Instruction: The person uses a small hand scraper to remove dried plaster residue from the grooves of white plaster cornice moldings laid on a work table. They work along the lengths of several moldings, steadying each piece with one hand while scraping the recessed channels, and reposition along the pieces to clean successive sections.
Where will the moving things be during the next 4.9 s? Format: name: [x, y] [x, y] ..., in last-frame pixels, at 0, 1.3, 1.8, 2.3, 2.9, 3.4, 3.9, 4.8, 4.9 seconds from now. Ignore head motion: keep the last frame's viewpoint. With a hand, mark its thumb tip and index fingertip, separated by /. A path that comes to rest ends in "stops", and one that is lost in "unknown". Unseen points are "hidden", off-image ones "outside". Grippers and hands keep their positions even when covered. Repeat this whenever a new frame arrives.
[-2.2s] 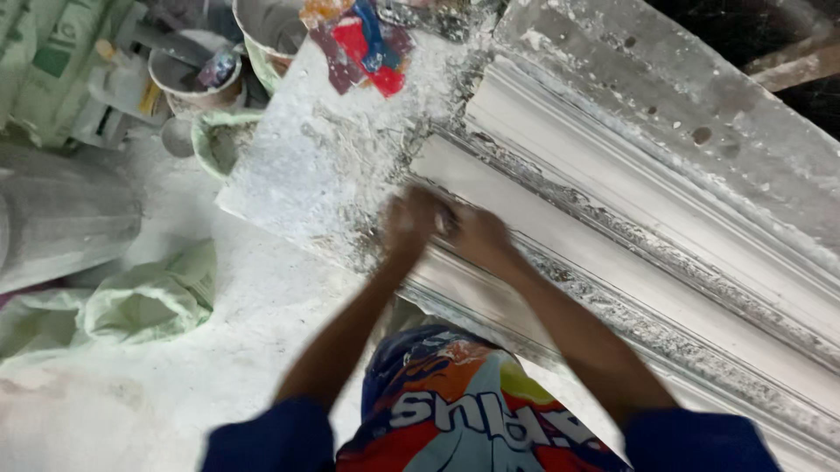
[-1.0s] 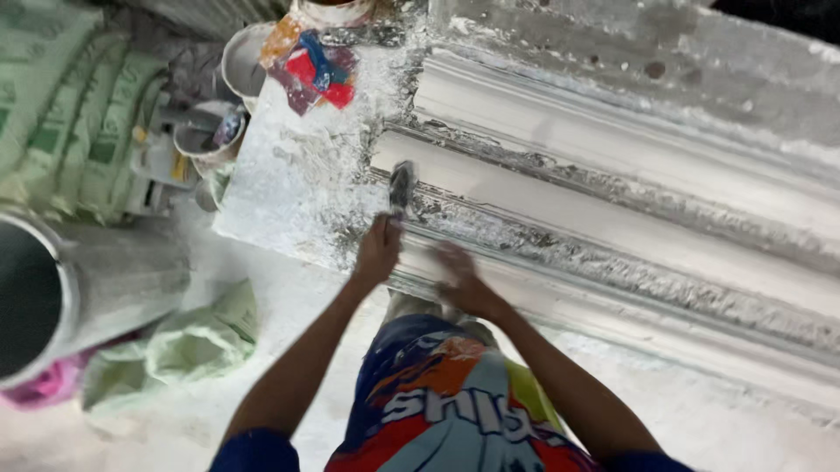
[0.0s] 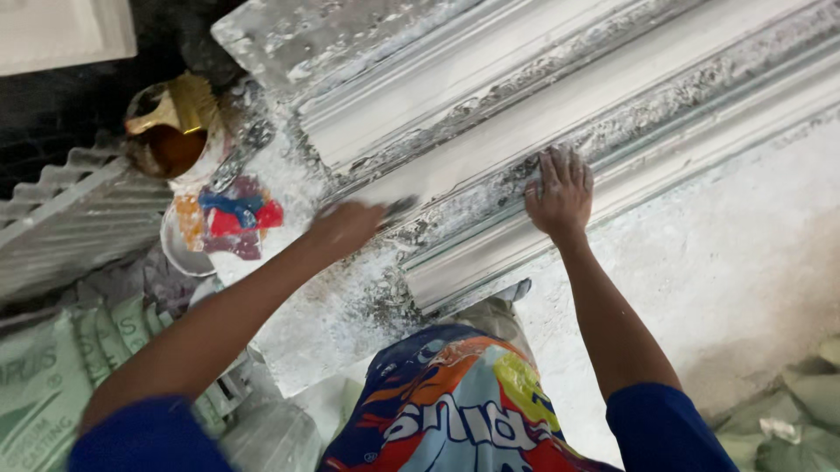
small metal hand scraper: [391, 210] [458, 208] [502, 173] [624, 108] [465, 166] [714, 34] [610, 89] [486, 180] [537, 153]
left hand: [378, 223]/[380, 215] [430, 193]/[457, 188] [460, 156]/[488, 159] [594, 114]/[610, 97] [465, 174]/[456, 171] [703, 52]/[697, 51] [601, 101]/[596, 95] [461, 203]/[477, 181] [496, 168]/[520, 159]
right hand: [535, 181]/[545, 151] [529, 186]/[542, 161] [530, 186]/[532, 174] [663, 118]/[680, 87] [648, 117]/[660, 86] [655, 115]/[673, 82] [662, 118]/[674, 89] [764, 62]/[773, 31] [768, 61]/[779, 29]

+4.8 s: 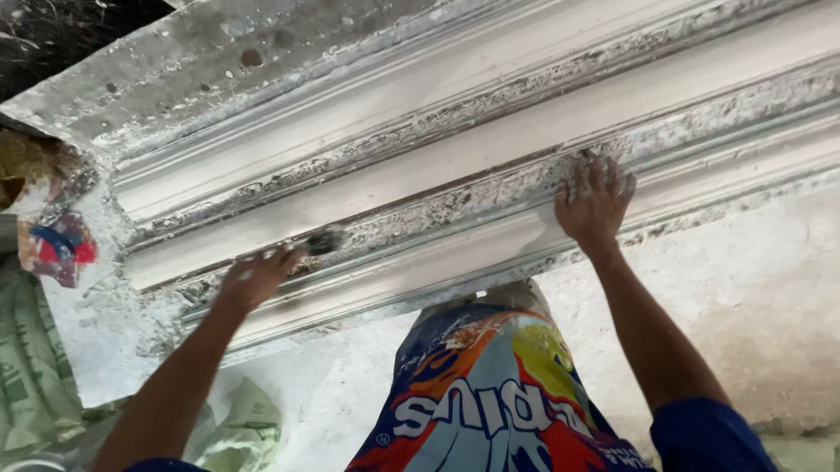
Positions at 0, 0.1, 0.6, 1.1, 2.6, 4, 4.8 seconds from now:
small metal hand scraper: [315, 245] [361, 229] [510, 170] [655, 130] [610, 138] [625, 133] [549, 163]
left hand: [280, 264]/[306, 245] [312, 240]/[345, 232] [477, 179]/[502, 156] [619, 150]/[621, 147] [554, 130]/[583, 130] [579, 137]/[618, 130] [541, 177]/[541, 157]
right hand: [565, 185]/[577, 158] [566, 185]/[579, 157] [579, 186]/[594, 159] [581, 196]/[598, 174] [728, 134]/[745, 106] [727, 148]/[746, 118] outside

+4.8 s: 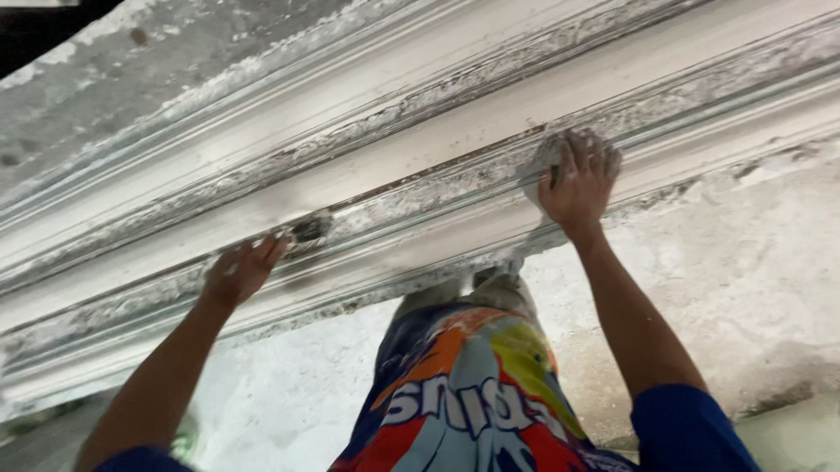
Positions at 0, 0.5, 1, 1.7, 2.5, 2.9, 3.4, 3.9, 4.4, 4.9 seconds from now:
small metal hand scraper: [302, 233] [479, 152] [598, 116] [662, 94] [508, 156] [540, 139] [639, 106] [666, 86] [644, 85] [697, 71]
left hand: [284, 249]/[299, 226] [436, 173]/[460, 154] [543, 96]/[580, 88] [625, 84]/[630, 98] [472, 180]/[486, 158] [498, 130]/[529, 129] [602, 105]/[630, 96] [639, 112]/[641, 106] [640, 99]/[640, 89] [666, 90]/[676, 80]
right hand: [547, 170]/[561, 139] [562, 170]/[572, 145] [561, 168]/[578, 136] [571, 180]/[592, 147] [665, 133]/[686, 97] [701, 145]/[717, 117] [757, 102]/[782, 69] [747, 108]/[770, 74] [751, 92]/[788, 53] [751, 105]/[782, 67]

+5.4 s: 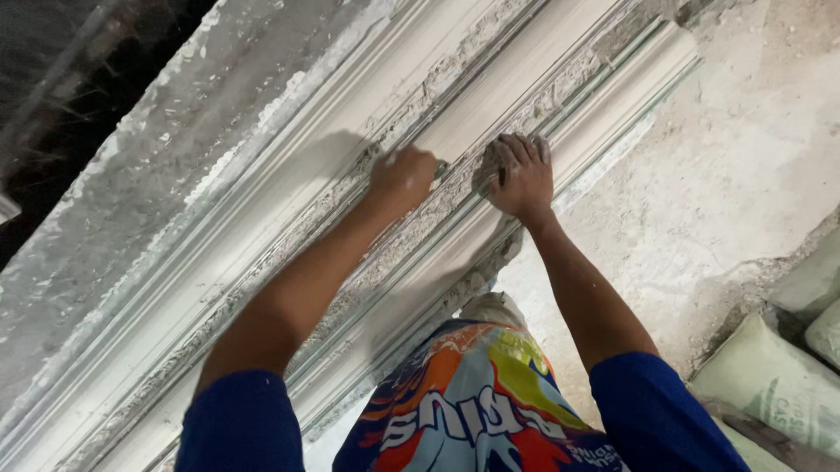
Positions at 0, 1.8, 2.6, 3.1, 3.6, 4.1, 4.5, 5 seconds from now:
small metal hand scraper: [438, 168] [433, 194] [513, 107] [473, 148] [554, 73] [540, 92] [556, 66] [629, 8]
left hand: [417, 183]/[419, 183] [391, 201]/[415, 188] [494, 135]/[493, 133] [462, 192]/[464, 171] [532, 112]/[542, 84] [501, 90]/[528, 81] [540, 92]/[545, 81] [611, 37]/[623, 3]
right hand: [498, 172]/[501, 141] [533, 139]/[537, 109] [537, 144]/[539, 111] [530, 142]/[533, 107] [536, 142]/[539, 111] [548, 138]/[553, 133] [545, 137]/[547, 115] [543, 141]/[545, 120]

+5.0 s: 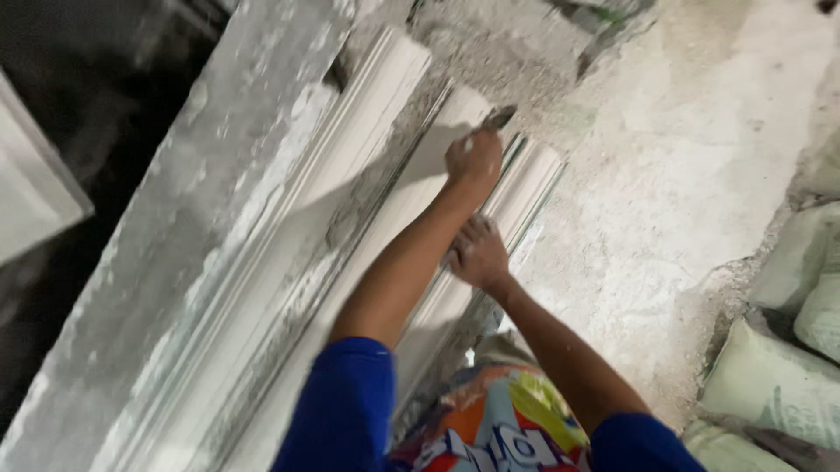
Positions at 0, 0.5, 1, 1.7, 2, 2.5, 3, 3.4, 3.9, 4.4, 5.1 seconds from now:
small metal hand scraper: [496, 122] [495, 123] [410, 277] [433, 452] outside outside outside outside outside outside outside
left hand: [488, 149]/[490, 118] [442, 156]/[450, 132] [418, 309]/[412, 296] outside/[422, 455] outside outside outside outside outside outside outside
right hand: [454, 249]/[451, 229] [451, 255]/[442, 237] [483, 274]/[489, 259] outside/[495, 467] outside outside outside outside outside outside outside

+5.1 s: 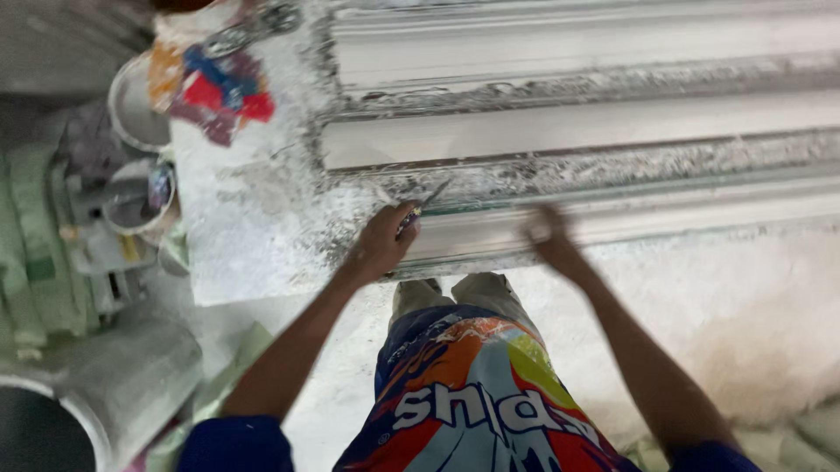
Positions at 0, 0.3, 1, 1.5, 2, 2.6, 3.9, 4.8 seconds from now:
small metal hand scraper: [424, 205] [443, 204] [426, 223] [507, 209] [675, 198] [496, 199] [775, 180] [774, 170]
left hand: [417, 225]/[415, 202] [423, 214]/[436, 197] [404, 246]/[416, 230] [479, 224]/[478, 219] [639, 214]/[650, 204] [482, 211]/[471, 206] [772, 190]/[775, 181] [763, 174]/[761, 163]
right hand: [521, 228]/[530, 205] [597, 222]/[668, 205] [592, 233]/[660, 223] [598, 237]/[658, 222] [601, 235]/[662, 218] [590, 246]/[635, 229] [716, 218]/[786, 209] [710, 215]/[773, 207]

